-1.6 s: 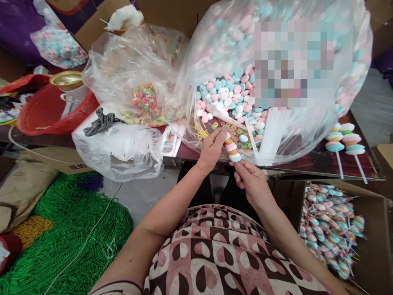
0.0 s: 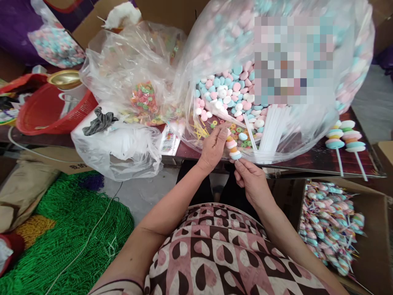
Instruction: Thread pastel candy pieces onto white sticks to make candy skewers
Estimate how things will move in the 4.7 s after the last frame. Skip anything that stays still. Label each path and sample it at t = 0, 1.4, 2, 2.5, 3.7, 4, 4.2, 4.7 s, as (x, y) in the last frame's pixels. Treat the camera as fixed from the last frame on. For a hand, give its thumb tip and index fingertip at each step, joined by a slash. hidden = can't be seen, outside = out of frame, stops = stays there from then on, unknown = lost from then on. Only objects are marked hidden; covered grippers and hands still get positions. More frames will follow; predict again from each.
left hand: (226, 128)/(232, 124) (228, 129)/(233, 127) (230, 131)/(236, 128) (228, 129)/(235, 127) (234, 131)/(239, 125) (232, 130)/(239, 125) (233, 131)/(239, 126) (227, 129)/(236, 125)

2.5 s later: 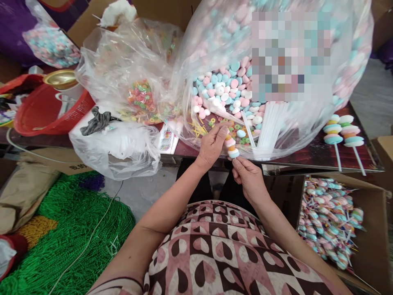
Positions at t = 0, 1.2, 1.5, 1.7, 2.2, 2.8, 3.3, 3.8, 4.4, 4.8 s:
left hand: (226, 126)/(232, 124) (231, 128)/(237, 122) (229, 127)/(236, 122) (230, 128)/(237, 123) (224, 126)/(234, 122) (233, 131)/(237, 121) (237, 134)/(240, 119) (234, 133)/(235, 126) (224, 128)/(229, 119) (233, 130)/(234, 122)

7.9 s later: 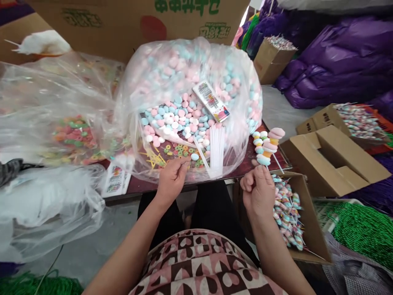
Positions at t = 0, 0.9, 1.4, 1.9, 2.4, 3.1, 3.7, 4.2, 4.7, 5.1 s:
stacked pastel candy skewer: (270, 147) (256, 149) (253, 157) stops
white plastic stick: hidden hidden hidden hidden hidden (207, 154) (186, 175) (199, 193) (204, 185) (205, 186)
left hand: (186, 164)/(190, 159) (186, 165)/(191, 160) (186, 165)/(192, 161) (185, 166)/(192, 163) (187, 165)/(192, 162) (186, 165)/(192, 161) (178, 162)/(181, 153) (184, 162)/(191, 157) (156, 142)/(159, 139) (157, 147)/(157, 143)
right hand: (255, 164)/(252, 168) (256, 163)/(252, 165) (214, 152)/(213, 150) (202, 151)/(205, 153) (198, 152)/(203, 152) (204, 141)/(204, 141) (189, 179)/(187, 176) (193, 179)/(190, 178) (197, 176)/(197, 174) (198, 177)/(198, 175)

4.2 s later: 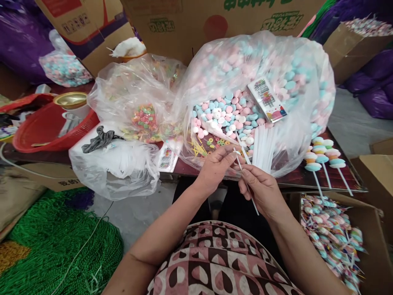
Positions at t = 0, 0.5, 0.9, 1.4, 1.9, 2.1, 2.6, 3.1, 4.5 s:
white plastic stick: (247, 184) (251, 178) (251, 179) (243, 158) (247, 169) (248, 169) (245, 170) (239, 180) (243, 176)
pink marshmallow candy: hidden hidden hidden (208, 131) (230, 155) (232, 156) (223, 158) (224, 157) (239, 167)
left hand: (237, 152)/(242, 149) (202, 131)/(204, 129) (201, 136)/(201, 132) (209, 135)/(211, 131) (226, 148)/(223, 145) (228, 153)/(230, 150) (230, 155)/(230, 150) (228, 154)/(227, 152) (232, 161)/(238, 156)
right hand: (242, 169)/(236, 168) (246, 168)/(243, 167) (246, 169)/(243, 168) (237, 155)/(233, 156) (233, 155)/(235, 158) (235, 156)/(238, 162) (234, 160)/(228, 158) (235, 180)/(225, 173) (237, 172)/(234, 178)

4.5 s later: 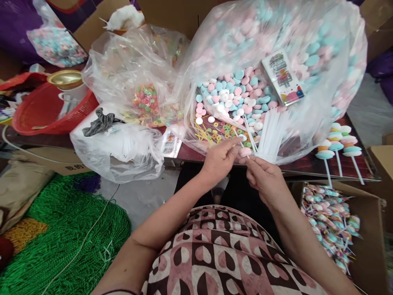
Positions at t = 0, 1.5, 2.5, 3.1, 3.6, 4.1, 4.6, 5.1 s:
white plastic stick: (249, 161) (246, 162) (240, 164) (240, 166) (239, 165) (238, 166) (236, 166) (235, 169)
pink marshmallow candy: (245, 152) (242, 154) (236, 158) (236, 159) (235, 158) (233, 159) (233, 160) (231, 162)
orange-yellow gummy ring: hidden hidden hidden hidden (223, 136) (223, 140) (221, 142) (221, 144)
left hand: (238, 146)/(245, 141) (221, 140)/(225, 138) (225, 132)/(222, 130) (228, 138)/(229, 137) (224, 134)/(222, 127) (223, 135)/(225, 130) (220, 133)/(219, 124) (222, 139)/(227, 131)
right hand: (243, 157)/(239, 163) (242, 161)/(236, 164) (239, 166)/(230, 167) (238, 167)/(230, 167) (237, 165)/(229, 167) (234, 166)/(227, 169) (234, 167)/(226, 169) (231, 169)/(225, 172)

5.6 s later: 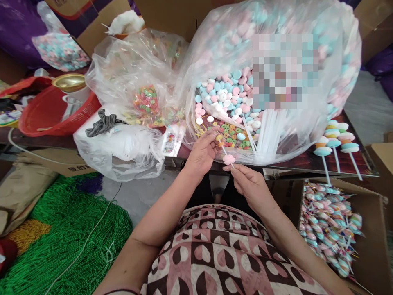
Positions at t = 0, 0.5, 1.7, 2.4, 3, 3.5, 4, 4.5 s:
white plastic stick: (233, 166) (237, 164) (254, 134) (248, 143) (251, 168) (253, 170) (249, 166) (257, 160)
pink marshmallow candy: (229, 159) (236, 157) (252, 124) (247, 135) (247, 162) (249, 163) (246, 160) (257, 154)
blue marshmallow candy: (241, 136) (241, 136) (243, 135) (236, 144) (234, 138) (234, 140) (239, 144) (255, 140)
white marshmallow candy: (210, 119) (210, 119) (228, 128) (236, 146) (236, 140) (236, 142) (240, 147) (256, 143)
orange-yellow gummy ring: (220, 143) hidden (251, 117) (246, 127) (244, 155) (244, 156) (242, 153) (256, 147)
left hand: (219, 131)/(220, 128) (238, 141)/(243, 151) (227, 122)/(230, 123) (242, 143)/(243, 139) (237, 137)/(237, 134) (236, 143)/(237, 135) (237, 150)/(247, 141) (224, 139)/(231, 125)
right hand: (230, 167)/(223, 169) (234, 164)/(230, 171) (244, 133)/(245, 140) (246, 141)/(244, 145) (249, 170)/(240, 170) (250, 169)/(242, 172) (246, 165)/(240, 169) (254, 159)/(249, 163)

